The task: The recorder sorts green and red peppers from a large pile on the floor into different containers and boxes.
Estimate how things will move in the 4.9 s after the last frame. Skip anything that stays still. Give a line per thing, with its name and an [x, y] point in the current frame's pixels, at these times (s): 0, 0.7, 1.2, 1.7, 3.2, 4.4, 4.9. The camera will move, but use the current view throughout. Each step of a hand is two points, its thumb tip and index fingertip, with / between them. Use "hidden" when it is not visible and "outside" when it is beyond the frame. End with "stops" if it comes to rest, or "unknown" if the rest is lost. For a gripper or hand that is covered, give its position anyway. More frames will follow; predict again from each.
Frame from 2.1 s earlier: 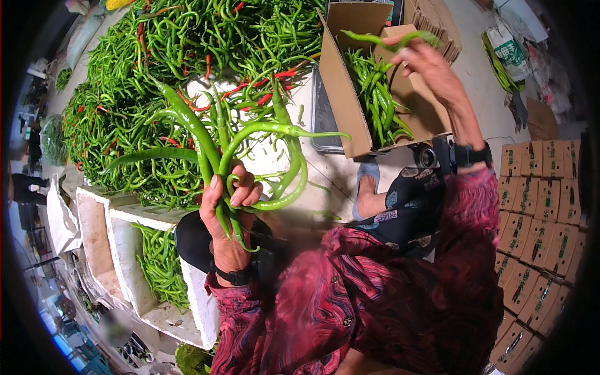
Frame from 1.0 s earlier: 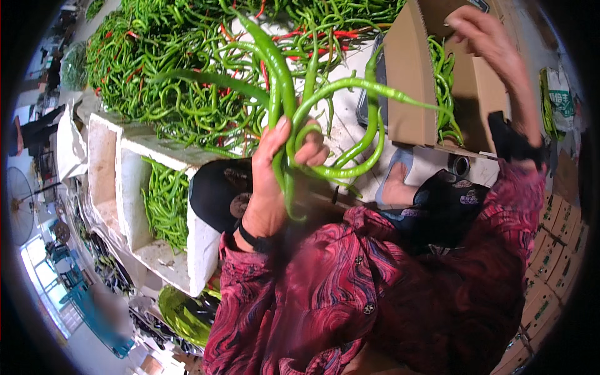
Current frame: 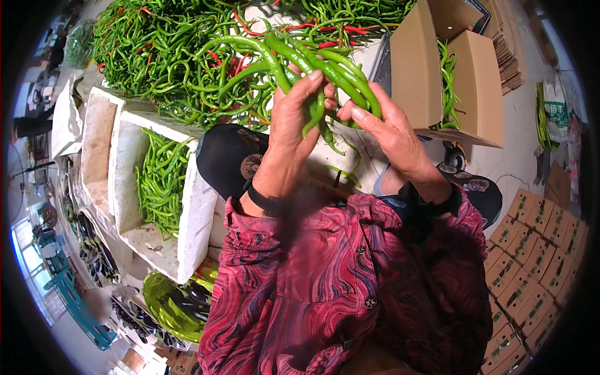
bunch of long green peppers: [292, 80] [280, 78] [345, 86] [409, 87] [449, 87] hidden hidden
few curved green peppers: [349, 80] [514, 88] [457, 73] hidden hidden hidden hidden
left hand: [316, 74]/[314, 67] [306, 84]/[313, 63] [372, 128]/[384, 112] [360, 101]/[379, 118] [237, 84]/[246, 76] [288, 86]/[284, 83] [297, 95]/[293, 92]
right hand: [356, 106]/[345, 89] [552, 74]/[544, 59] [411, 106]/[397, 88] [425, 64]/[399, 58] [442, 118]/[452, 117] [337, 128]/[336, 117] [331, 68]/[331, 54]

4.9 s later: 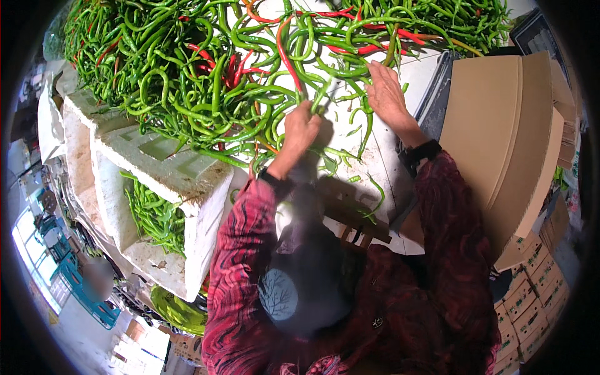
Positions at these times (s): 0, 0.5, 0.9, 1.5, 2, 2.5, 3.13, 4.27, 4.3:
long green pepper: hidden hidden hidden [284, 154] [151, 219] hidden hidden hidden hidden
yellowish green pepper: hidden hidden hidden [380, 107] [381, 106] [370, 124] [374, 114] [377, 98] [381, 98]
bunch of green peppers: hidden hidden hidden hidden hidden hidden [317, 85] [299, 116] [301, 116]
left hand: [317, 115]/[312, 108] [276, 56]/[262, 55] [309, 90]/[306, 91] [279, 177]/[268, 168] [176, 238]/[179, 201] [301, 162]/[299, 155] [319, 100]/[311, 89] [315, 132]/[305, 123] [317, 131]/[307, 123]
right hand: [368, 85]/[370, 65] [341, 72]/[346, 59] [335, 104]/[340, 110] [347, 145]/[348, 148] [371, 110]/[382, 112] [363, 139]/[361, 144] [355, 126]/[357, 131] [376, 119]/[383, 119] [376, 117]/[384, 119]

